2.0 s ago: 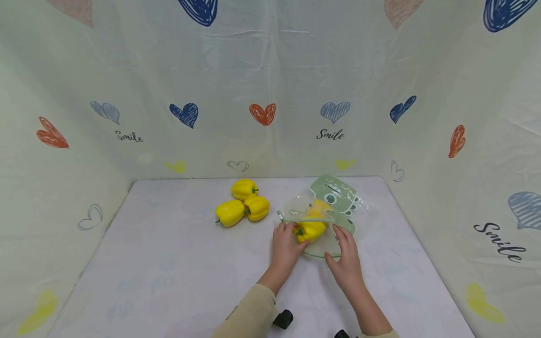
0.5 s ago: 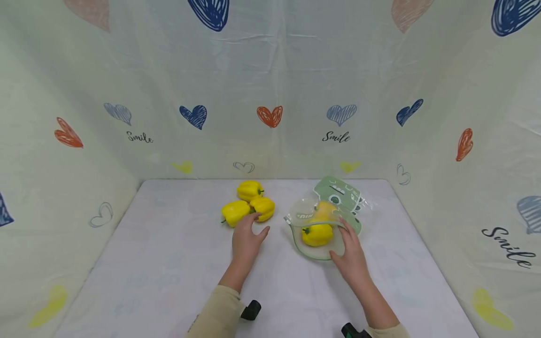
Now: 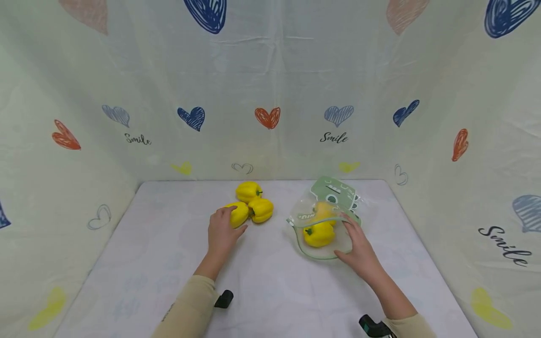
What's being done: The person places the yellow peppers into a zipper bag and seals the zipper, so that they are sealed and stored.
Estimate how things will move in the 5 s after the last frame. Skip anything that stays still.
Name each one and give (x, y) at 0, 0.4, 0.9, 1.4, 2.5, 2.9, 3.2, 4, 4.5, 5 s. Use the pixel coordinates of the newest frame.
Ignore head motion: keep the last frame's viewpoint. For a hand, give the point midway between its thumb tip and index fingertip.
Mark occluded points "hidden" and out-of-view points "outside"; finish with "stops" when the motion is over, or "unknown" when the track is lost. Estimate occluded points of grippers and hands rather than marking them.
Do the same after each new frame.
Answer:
yellow bell pepper: (237, 214) (237, 215) (237, 213) (241, 214) (277, 242) (291, 251) (300, 252) (312, 251) (315, 248) (317, 244)
left hand: (238, 219) (233, 218) (231, 216) (235, 216) (270, 246) (286, 254) (295, 256) (307, 256) (311, 251) (313, 248)

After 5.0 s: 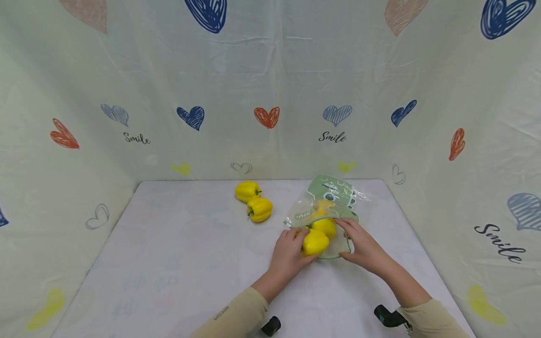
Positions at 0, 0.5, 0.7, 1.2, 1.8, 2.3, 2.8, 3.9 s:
yellow bell pepper: (324, 227) (323, 222) (323, 220) (323, 213) (324, 208) (326, 204) (328, 201) (334, 201)
yellow bell pepper: (315, 242) (316, 237) (316, 235) (319, 231) (323, 226) (326, 223) (330, 221) (334, 223)
left hand: (311, 246) (312, 240) (313, 238) (316, 233) (319, 228) (324, 225) (327, 221) (330, 223)

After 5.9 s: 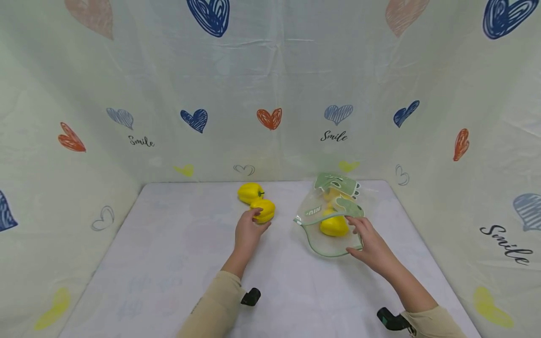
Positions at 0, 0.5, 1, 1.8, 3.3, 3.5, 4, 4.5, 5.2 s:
yellow bell pepper: (263, 210) (263, 210) (262, 209) (262, 212) (281, 230) (288, 235) (308, 241) (322, 243) (328, 237)
left hand: (263, 218) (255, 214) (256, 213) (255, 214) (273, 233) (282, 238) (301, 244) (315, 246) (323, 241)

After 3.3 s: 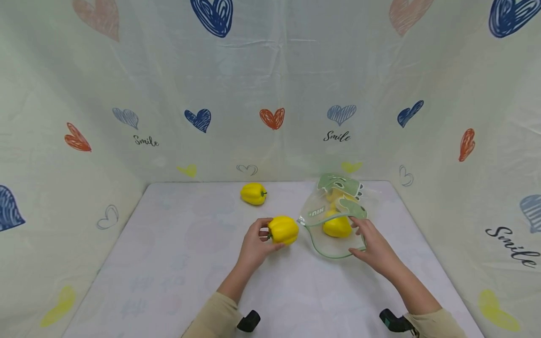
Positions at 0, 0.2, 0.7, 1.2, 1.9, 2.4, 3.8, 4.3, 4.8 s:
yellow bell pepper: (341, 201) (341, 201) (341, 201) (341, 201) (341, 201) (341, 201) (341, 201) (347, 198) (354, 198)
yellow bell pepper: (337, 225) (337, 225) (337, 225) (337, 225) (337, 225) (337, 225) (337, 217) (341, 216) (344, 213)
yellow bell pepper: (283, 230) (290, 235) (310, 241) (324, 243) (331, 237) (334, 240) (336, 236) (342, 235) (345, 233)
left hand: (276, 233) (284, 237) (303, 244) (318, 246) (325, 241) (328, 244) (328, 239) (335, 235) (336, 230)

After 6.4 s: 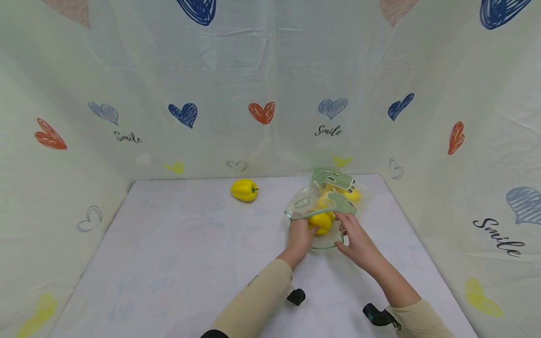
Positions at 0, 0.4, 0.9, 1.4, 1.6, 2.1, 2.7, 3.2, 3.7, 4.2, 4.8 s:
left hand: (314, 221) (313, 229) (313, 228) (313, 220) (313, 227) (307, 229) (280, 220) (256, 207) (246, 199) (242, 191) (243, 190)

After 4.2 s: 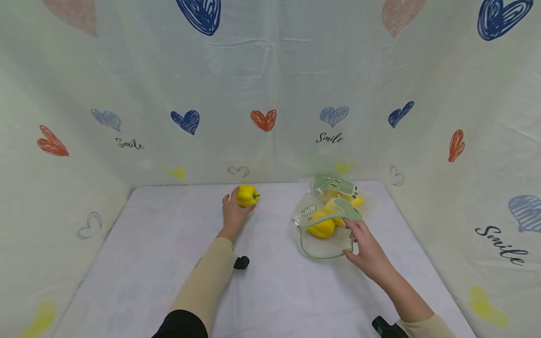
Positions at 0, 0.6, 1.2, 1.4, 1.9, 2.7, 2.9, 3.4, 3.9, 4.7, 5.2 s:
yellow bell pepper: (248, 196) (248, 194) (252, 194) (258, 197) (268, 206) (279, 221) (283, 229) (296, 243) (314, 251) (325, 243) (331, 240)
left hand: (243, 197) (244, 196) (249, 196) (253, 198) (264, 207) (276, 223) (281, 231) (292, 246) (310, 254) (320, 245) (327, 241)

